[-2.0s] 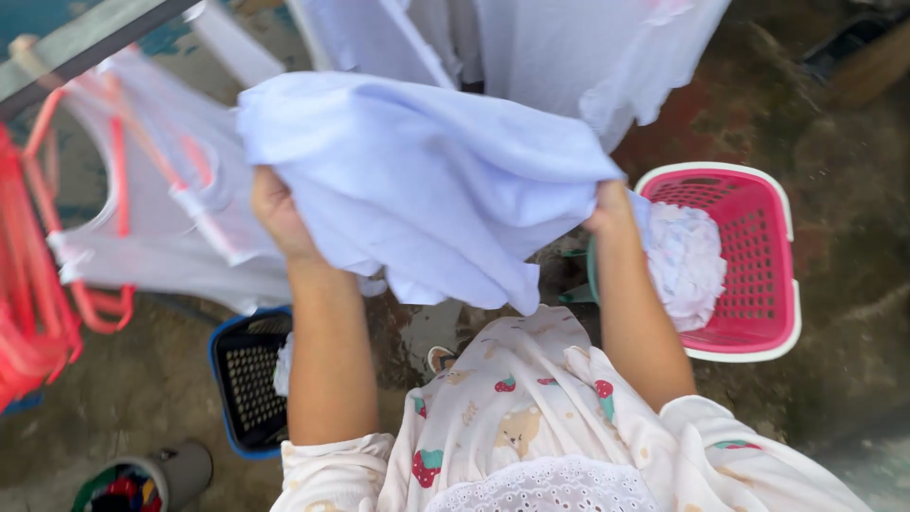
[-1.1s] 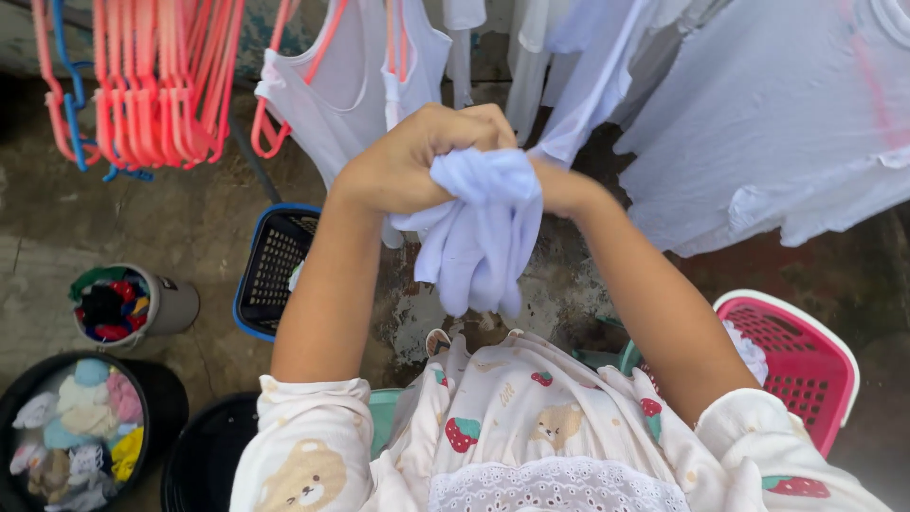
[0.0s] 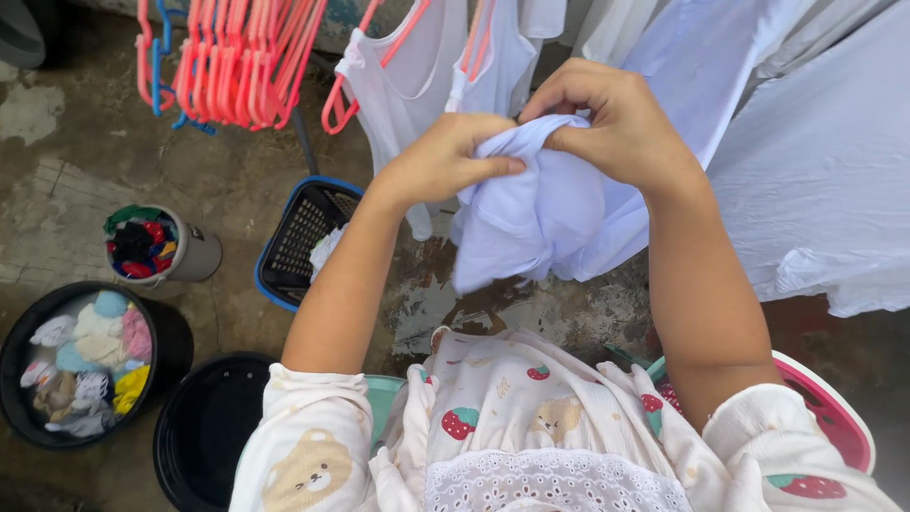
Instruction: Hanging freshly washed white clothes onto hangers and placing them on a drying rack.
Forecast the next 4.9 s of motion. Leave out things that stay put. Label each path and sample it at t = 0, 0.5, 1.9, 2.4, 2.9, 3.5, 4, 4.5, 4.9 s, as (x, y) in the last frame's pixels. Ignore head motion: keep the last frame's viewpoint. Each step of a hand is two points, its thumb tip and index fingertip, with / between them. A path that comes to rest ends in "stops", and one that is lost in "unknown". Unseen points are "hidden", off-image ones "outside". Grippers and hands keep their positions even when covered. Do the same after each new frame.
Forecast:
pale lavender-white collared shirt: (529, 202) (546, 191) (573, 193) (604, 212) (504, 187) (515, 189) (535, 222) (571, 233) (466, 230)
left hand: (518, 179)/(521, 155) (492, 104)/(497, 96) (620, 262)/(646, 238) (560, 223)/(585, 208) (401, 134)/(415, 104) (462, 169)/(505, 105) (598, 244)/(656, 185) (584, 223)/(603, 158) (407, 192)/(384, 127)
right hand: (534, 138)/(529, 122) (619, 142)/(605, 146) (573, 97)/(564, 83) (557, 111)/(569, 95) (604, 211)/(589, 184) (592, 176)/(588, 169) (503, 198)/(505, 194) (496, 218)/(494, 209) (579, 221)/(569, 206)

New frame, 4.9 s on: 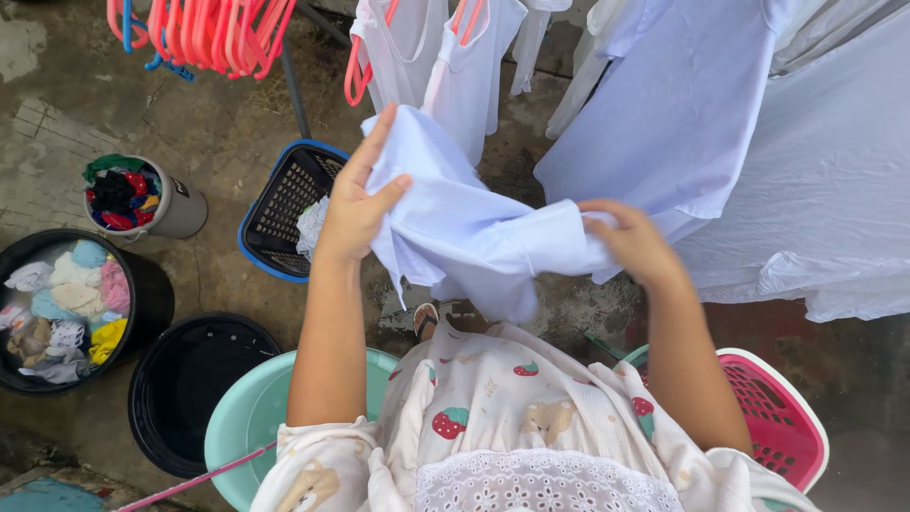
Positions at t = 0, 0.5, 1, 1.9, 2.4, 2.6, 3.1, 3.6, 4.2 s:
pale lavender-white collared shirt: (469, 228) (358, 187) (315, 202) (301, 157) (309, 170) (291, 221) (394, 272) (638, 282) (779, 265)
coral pink plastic hanger: hidden hidden hidden outside (336, 13) (322, 108) (452, 216) (746, 318) outside
left hand: (411, 183)/(392, 110) (338, 206)/(291, 120) (288, 200)/(267, 191) (253, 246)/(273, 236) (261, 261)/(288, 245) (225, 252)/(236, 233) (354, 238)/(364, 237) (632, 234)/(671, 221) (757, 231)/(843, 226)
right hand: (586, 228)/(577, 211) (373, 225)/(369, 147) (274, 117)/(269, 107) (325, 10)/(335, 34) (326, 2)/(330, 36) (315, 106)/(316, 123) (458, 207)/(453, 223) (741, 306)/(726, 305) (824, 298)/(828, 295)

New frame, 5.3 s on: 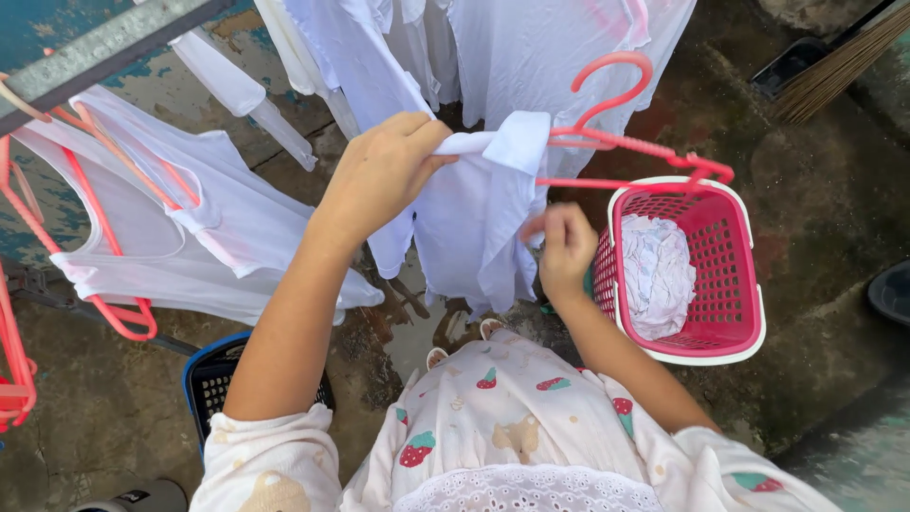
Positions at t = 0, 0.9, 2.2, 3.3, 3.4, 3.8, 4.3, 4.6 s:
pale lavender-white collared shirt: (481, 213) (459, 203) (482, 239) (460, 130) (461, 111) (429, 79) (421, 73) (414, 71)
coral pink plastic hanger: (583, 145) (438, 149) (485, 197) (458, 36) (439, 14) hidden hidden hidden
left hand: (452, 156)/(447, 141) (312, 191)/(307, 176) (473, 206)/(459, 196) (484, 135)/(471, 122) (476, 112)/(463, 102) (459, 33)/(440, 27) (447, 15)/(429, 8) (446, 11)/(427, 2)
right hand: (549, 216)/(544, 221) (620, 136)/(628, 123) (488, 174)/(479, 193) (492, 78)/(478, 79) (499, 83)/(491, 73) (489, 115)/(487, 79) (478, 101)/(475, 74) (476, 99)/(473, 67)

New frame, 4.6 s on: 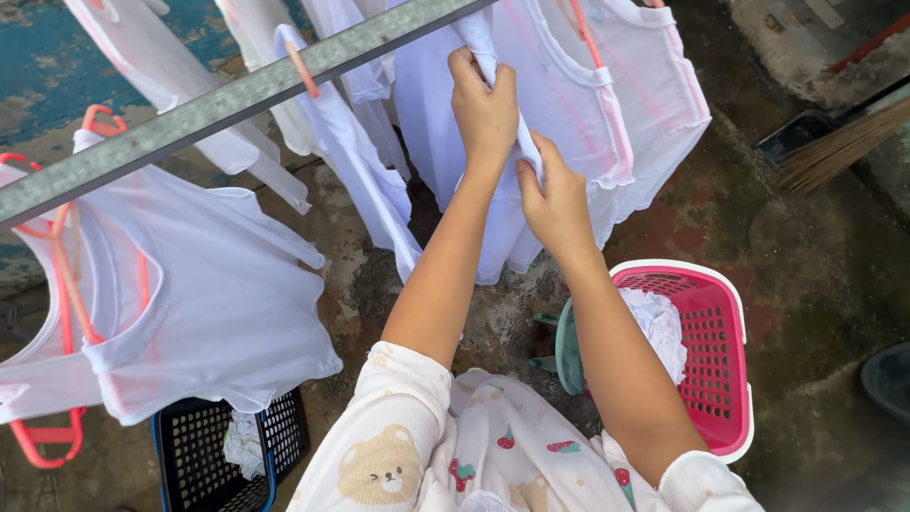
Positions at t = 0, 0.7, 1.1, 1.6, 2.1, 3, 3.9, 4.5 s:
pale lavender-white collared shirt: (462, 128) (431, 169) (426, 191) (429, 165) (355, 209) stops
bunch of small white garments with teal print: hidden hidden hidden hidden hidden (652, 307) (687, 293) (597, 292)
left hand: (501, 67)/(480, 55) (457, 131)/(439, 119) (369, 197)/(372, 151) (344, 195)/(320, 131) (464, 186)/(465, 135) (622, 331)/(632, 323) (704, 300)/(696, 276) (642, 268)/(649, 227)
right hand: (526, 164)/(526, 129) (482, 217)/(481, 190) (445, 211)/(474, 163) (460, 198)/(463, 185) (499, 220)/(526, 178) (632, 384)/(657, 387) (672, 353)/(674, 354) (683, 346)/(676, 347)

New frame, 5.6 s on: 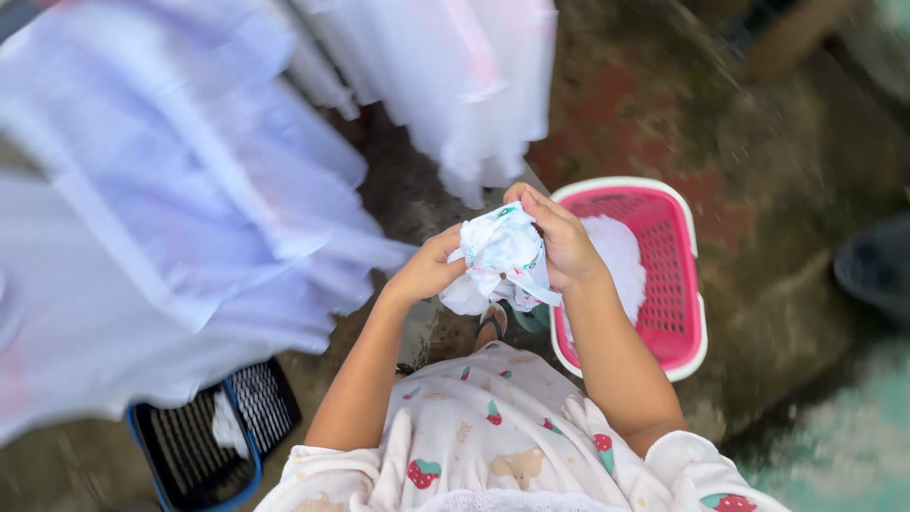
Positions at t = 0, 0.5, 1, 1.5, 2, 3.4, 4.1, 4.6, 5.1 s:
bunch of small white garments with teal print: (498, 259) (293, 368) (141, 421) (190, 416) stops
bunch of small white garments: hidden hidden hidden hidden hidden (585, 297) (536, 249) (585, 293) (504, 284)
left hand: (475, 260)/(490, 238) (242, 445)/(227, 390) (87, 465)/(84, 454) (198, 380)/(203, 369) (460, 328)/(472, 299) (584, 269)/(590, 260) (592, 212)/(578, 202) (570, 276)/(586, 208) (491, 319)/(501, 260)
right hand: (530, 193)/(515, 209) (123, 412)/(134, 415) outside (110, 418)/(113, 407) (443, 314)/(436, 298) (648, 281)/(627, 263) (559, 313)/(565, 314) (661, 295)/(638, 273) (569, 295)/(505, 249)

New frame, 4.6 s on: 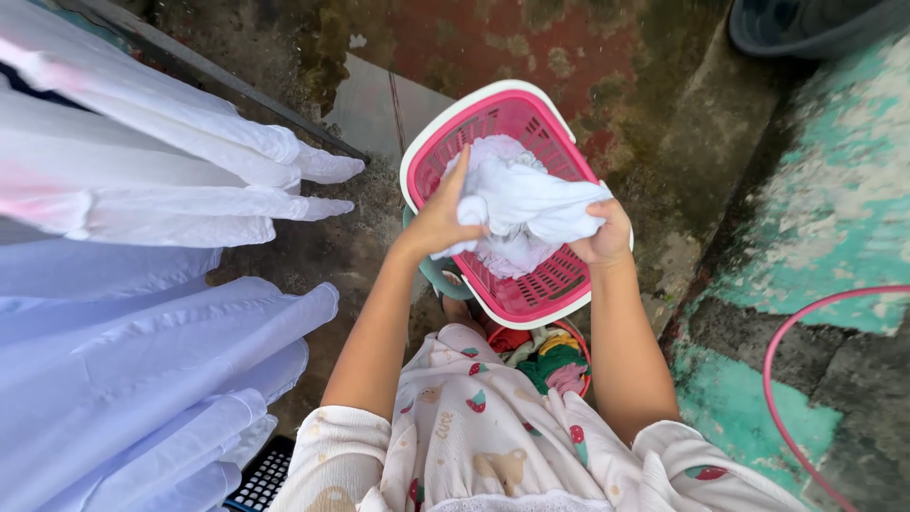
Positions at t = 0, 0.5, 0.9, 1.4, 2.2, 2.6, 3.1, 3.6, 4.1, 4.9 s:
bunch of small white garments: (533, 203) (429, 252) (273, 410) (171, 510) (211, 464) (211, 464) hidden hidden hidden hidden
white garment with pale blue print: hidden hidden hidden hidden hidden hidden hidden (527, 228) (538, 222) (480, 161)
left hand: (481, 230)/(465, 141) (392, 349)/(377, 271) outside/(180, 496) outside outside outside/(159, 507) (477, 245)/(478, 214) (494, 224)/(490, 202) (494, 240)/(494, 205) (474, 175)/(481, 158)
right hand: (595, 205)/(562, 186) (420, 350)/(342, 296) outside outside outside outside (518, 223)/(519, 208) (530, 263)/(520, 231) (549, 233)/(550, 219) (534, 203)/(536, 196)

